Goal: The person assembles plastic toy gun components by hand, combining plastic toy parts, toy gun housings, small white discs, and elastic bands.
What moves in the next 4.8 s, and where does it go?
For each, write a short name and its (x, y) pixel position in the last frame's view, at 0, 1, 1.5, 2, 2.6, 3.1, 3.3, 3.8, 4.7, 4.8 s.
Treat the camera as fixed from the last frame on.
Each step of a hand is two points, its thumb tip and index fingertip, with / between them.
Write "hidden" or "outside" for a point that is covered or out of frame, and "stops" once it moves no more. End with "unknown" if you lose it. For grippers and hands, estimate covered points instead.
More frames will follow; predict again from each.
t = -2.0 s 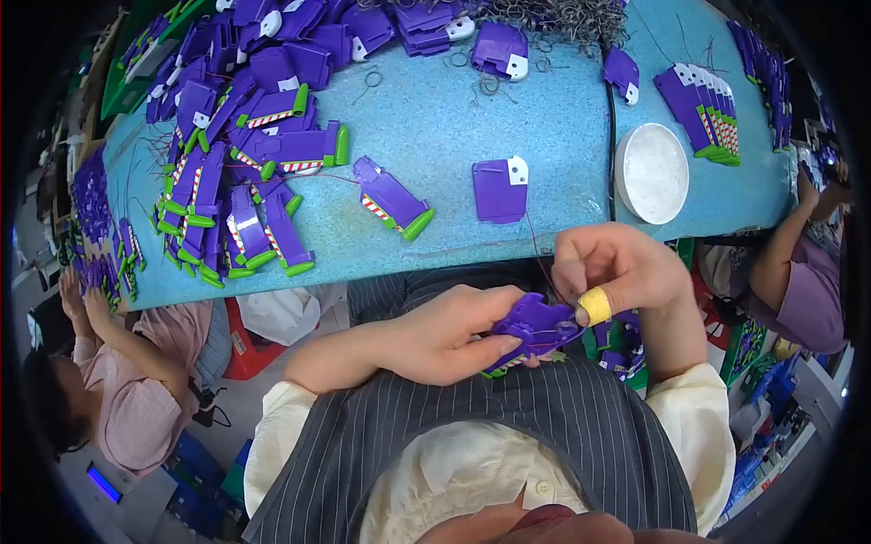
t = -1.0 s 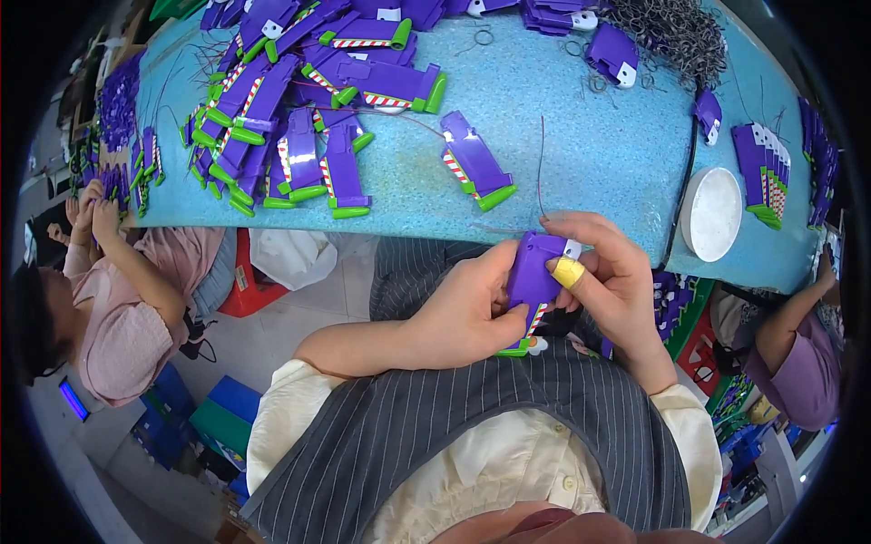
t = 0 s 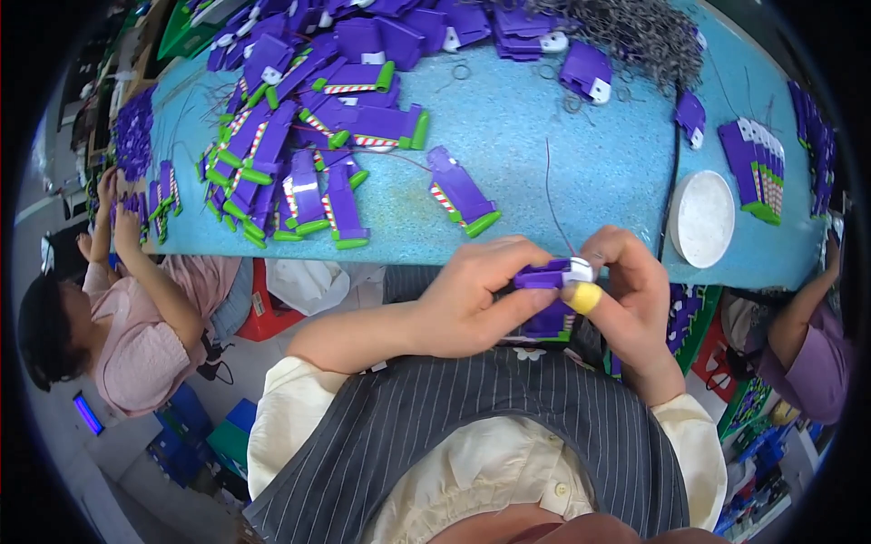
purple toy wing with striped edge and green tip: (544, 324) (557, 290) (764, 187) stops
purple housing half with round post: (547, 271) (531, 253) (771, 145) (765, 156) hidden hidden hidden hidden hidden hidden
purple housing cover with white corner: (551, 280) (534, 255) (769, 146) (763, 157) stops
purple toy wing with striped edge and green tip: (463, 192) (463, 192) (463, 192) (463, 192) (463, 192) (463, 192) (504, 192) (464, 273) (510, 303) (511, 303)
purple housing half with round post: hidden hidden hidden (554, 246) (520, 253) (349, 200) (422, 192) (460, 220) (517, 251) (519, 251)
purple housing cover with white corner: hidden hidden hidden (561, 240) (531, 253) (563, 201) stops
left hand: (547, 299)/(549, 280) (531, 269)/(535, 255) (392, 11)/outside (511, 279)/(548, 245) (499, 289)/(522, 225) (341, 196)/(357, 189) (406, 189)/(423, 180) (451, 228)/(470, 207) (513, 274)/(533, 241) (517, 276)/(533, 241)
right hand: (567, 293)/(585, 273) (552, 283)/(559, 282) (775, 169)/(782, 156) (732, 190)/(768, 157) (515, 293)/(538, 217) (508, 249)/(501, 181) (517, 256)/(516, 218) (607, 227)/(578, 198) (557, 258)/(570, 230) (554, 260)/(566, 233)

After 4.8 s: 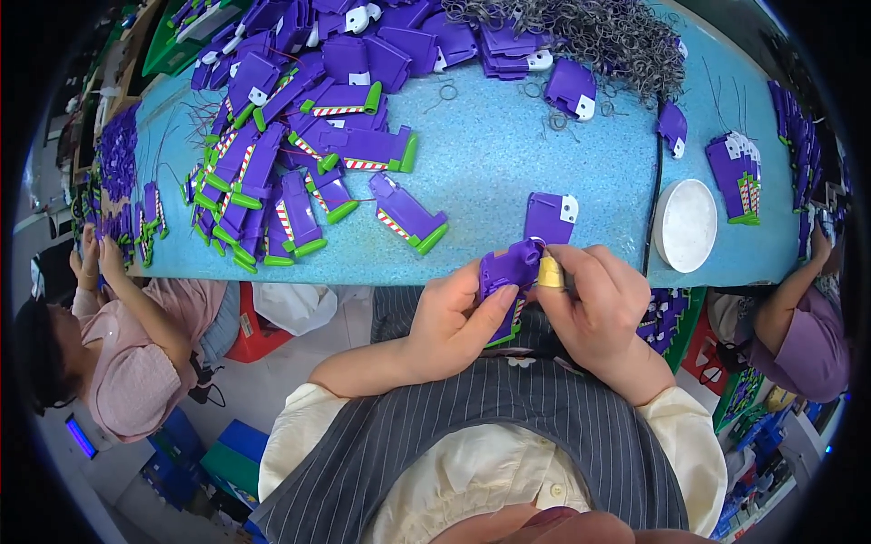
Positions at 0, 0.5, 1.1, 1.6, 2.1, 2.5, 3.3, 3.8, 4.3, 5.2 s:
purple toy wing with striped edge and green tip: (505, 321) (507, 340) (510, 305) (511, 325) (518, 354) (499, 317) (535, 336) (521, 363) (505, 355) (522, 345)
purple housing half with round post: (509, 269) (524, 303) (500, 249) (523, 273) (534, 296) (497, 265) (545, 275) (537, 320) (515, 293) (525, 301)
purple housing cover with white corner: (551, 218) (551, 218) (551, 218) (551, 218) (551, 218) (551, 218) (551, 218) (551, 218) (538, 305) (529, 314)
small metal torsion spring: hidden hidden hidden hidden hidden (716, 193) (576, 265) (556, 321) (537, 275) hidden
left hand: (509, 294)/(522, 259) (513, 322)/(534, 291) (502, 283)/(516, 242) (510, 294)/(528, 259) (524, 316)/(544, 286) (494, 292)/(514, 254) (536, 308)/(557, 263) (514, 349)/(547, 320) (508, 335)/(526, 279) (510, 321)/(514, 301)
right hand: (544, 276)/(555, 250) (592, 163)/(581, 149) (530, 273)/(527, 244) (564, 271)/(554, 265) (627, 110)/(617, 91) (728, 206)/(729, 191) (593, 291)/(594, 282) (592, 309)/(582, 286) (560, 305)/(555, 274) (545, 317)/(565, 297)

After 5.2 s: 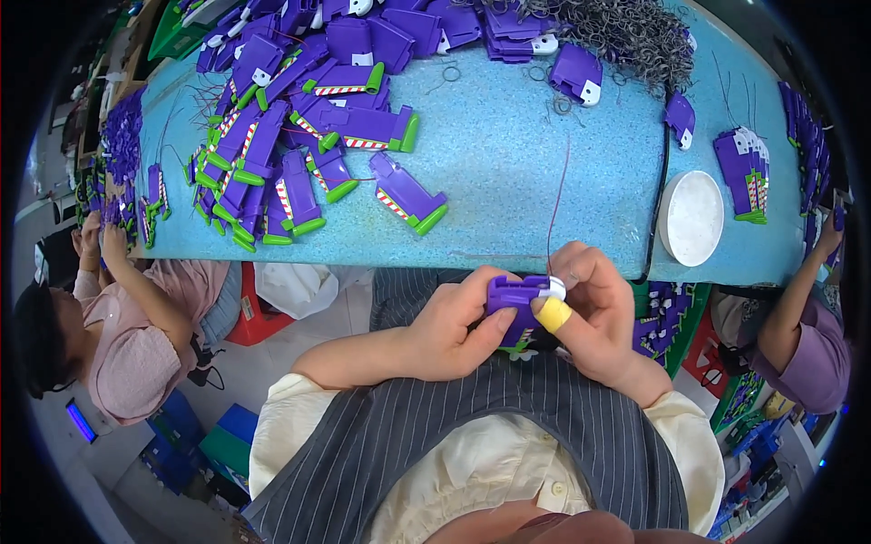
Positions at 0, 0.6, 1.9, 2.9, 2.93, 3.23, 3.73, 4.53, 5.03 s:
purple toy wing with striped edge and green tip: (517, 330) (518, 282) (743, 188) (743, 197) stops
purple housing half with round post: (523, 287) (490, 249) (739, 157) hidden hidden hidden hidden hidden hidden
purple housing cover with white corner: (525, 299) (494, 253) (740, 157) stops
purple toy wing with striped edge and green tip: (299, 193) (299, 193) (299, 193) (299, 193) (299, 193) (353, 202) (579, 257) (469, 316) (479, 298)
purple housing half with round post: hidden hidden (483, 227) (484, 219) (487, 223) (304, 202) (372, 177) (508, 256) (487, 242)
purple housing cover with white corner: hidden hidden (491, 226) (499, 221) (502, 225) (550, 202) stops
left hand: (507, 307)/(511, 287) (492, 268)/(496, 245) (491, 278)/(478, 168) (475, 259)/(493, 185) (475, 256)/(494, 192) (302, 203)/(313, 179) (374, 183)/(391, 167) (500, 259)/(518, 249) (485, 267)/(500, 226)
right hand: (542, 303)/(563, 283) (518, 311)/(522, 297) (726, 179)/(756, 158) (489, 264)/(514, 182) (491, 263)/(519, 187) (523, 234)/(558, 154) (626, 281)/(613, 246) (535, 154)/(514, 139) (526, 250)/(540, 226)

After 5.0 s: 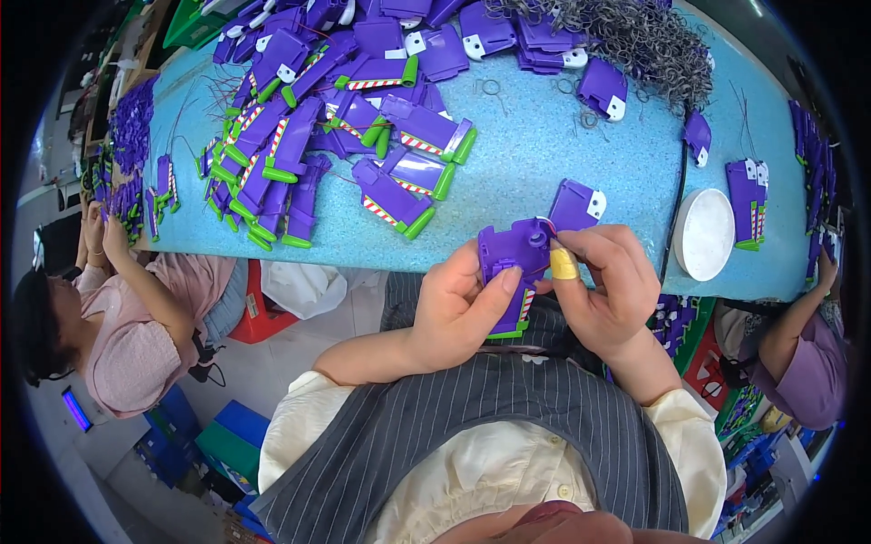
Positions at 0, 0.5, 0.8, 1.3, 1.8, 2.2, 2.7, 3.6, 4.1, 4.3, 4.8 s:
purple toy wing with striped edge and green tip: (510, 307) (499, 283) (500, 291) (502, 306) (453, 274) (569, 318) (618, 300) (592, 346) (586, 288) (577, 286) (571, 275)
purple housing half with round post: (514, 252) (515, 255) (518, 263) (498, 251) (455, 223) (541, 259) (578, 248) (585, 330) (548, 236) (562, 249) (533, 231)
small metal torsion spring: hidden hidden hidden hidden hidden (741, 252) (707, 268) (613, 336) (570, 221) (584, 232) (553, 219)
left hand: (511, 276)/(527, 236) (511, 279)/(521, 250) (517, 286)/(522, 249) (498, 290)/(515, 252) (456, 250)/(470, 210) (541, 284)/(554, 249) (569, 282)/(587, 245) (564, 348)/(588, 326) (550, 268)/(554, 218) (551, 275)/(556, 232) (534, 268)/(543, 223)
right hand: (551, 260)/(568, 238) (548, 254)/(563, 235) (555, 253)/(568, 232) (597, 144)/(600, 134) (517, 96)/(528, 95) (748, 266)/(750, 254) (711, 281)/(720, 273) (632, 342)/(638, 321) (592, 269)/(598, 230) (584, 266)/(590, 234) (555, 254)/(564, 230)

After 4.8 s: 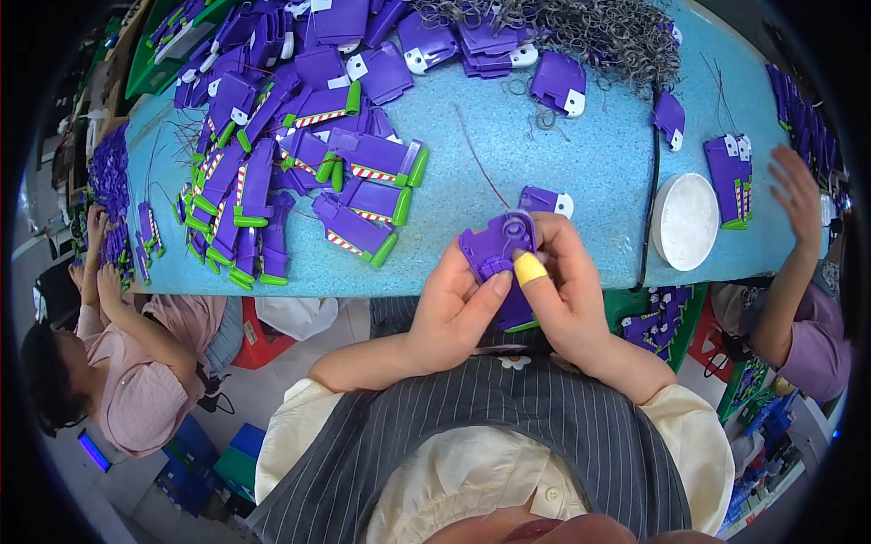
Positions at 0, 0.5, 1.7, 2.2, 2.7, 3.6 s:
purple toy wing with striped edge and green tip: (516, 305) (493, 353) (517, 344) (493, 285) (522, 278) (738, 225)
purple housing half with round post: (497, 243) (495, 290) (522, 301) (453, 236) (486, 237) (748, 176)
purple housing cover with white corner: (546, 204) (576, 268) (527, 312) (457, 237) (492, 238) (752, 176)
small metal torsion spring: (516, 228) (511, 272) hidden hidden hidden hidden
left hand: (501, 281)/(506, 233) (492, 332)/(507, 278) (522, 324)/(529, 303) (455, 247)/(460, 227) (494, 261)/(500, 246) (419, 75)/(349, 18)
right hand: (522, 263)/(529, 237) (579, 271)/(590, 240) (538, 326)/(559, 296) (534, 298)/(537, 281) (533, 295)/(530, 292) (736, 223)/(736, 189)

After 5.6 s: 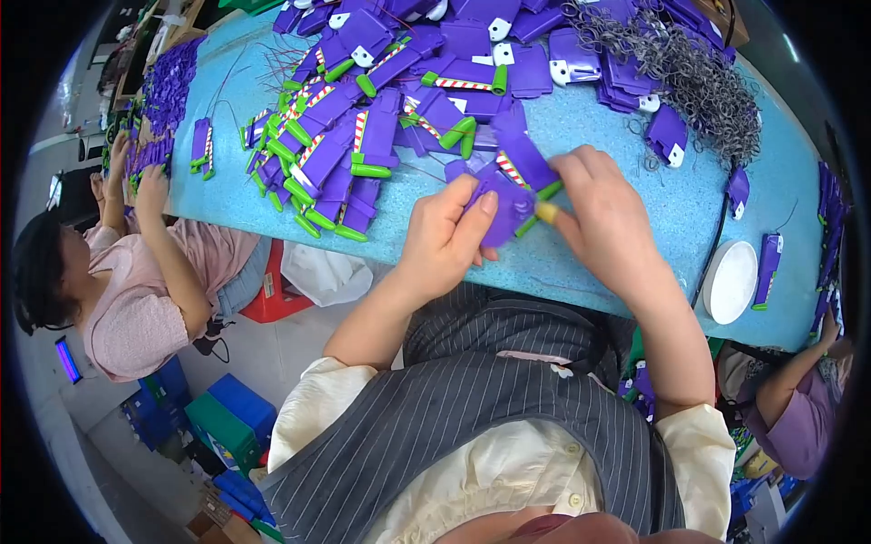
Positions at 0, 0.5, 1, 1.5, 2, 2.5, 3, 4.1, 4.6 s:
purple toy wing with striped edge and green tip: (527, 160) (633, 293) (573, 336) (593, 341) (585, 312) (577, 314) (568, 315) (617, 341) (645, 357)
purple housing half with round post: (501, 208) (566, 223) (591, 286) (589, 281) (586, 279) (600, 299) (547, 248) (615, 282) (654, 301)
small metal torsion spring: hidden hidden hidden hidden hidden hidden hidden (724, 296) (675, 315)
left hand: (494, 199)/(491, 213) (543, 216)/(577, 211) (585, 298)/(597, 280) (586, 304)/(603, 264) (578, 302)/(592, 267) (578, 309)/(603, 275) (551, 286)/(566, 242) (608, 307)/(624, 276) (638, 329)/(660, 296)
right hand: (553, 203)/(561, 173) (644, 304)/(655, 294) (684, 218)/(669, 188) (626, 293)/(645, 280) (625, 287)/(641, 281) (635, 281)/(640, 276) (622, 131)/(640, 130) (733, 315)/(736, 311) (690, 329)/(694, 321)

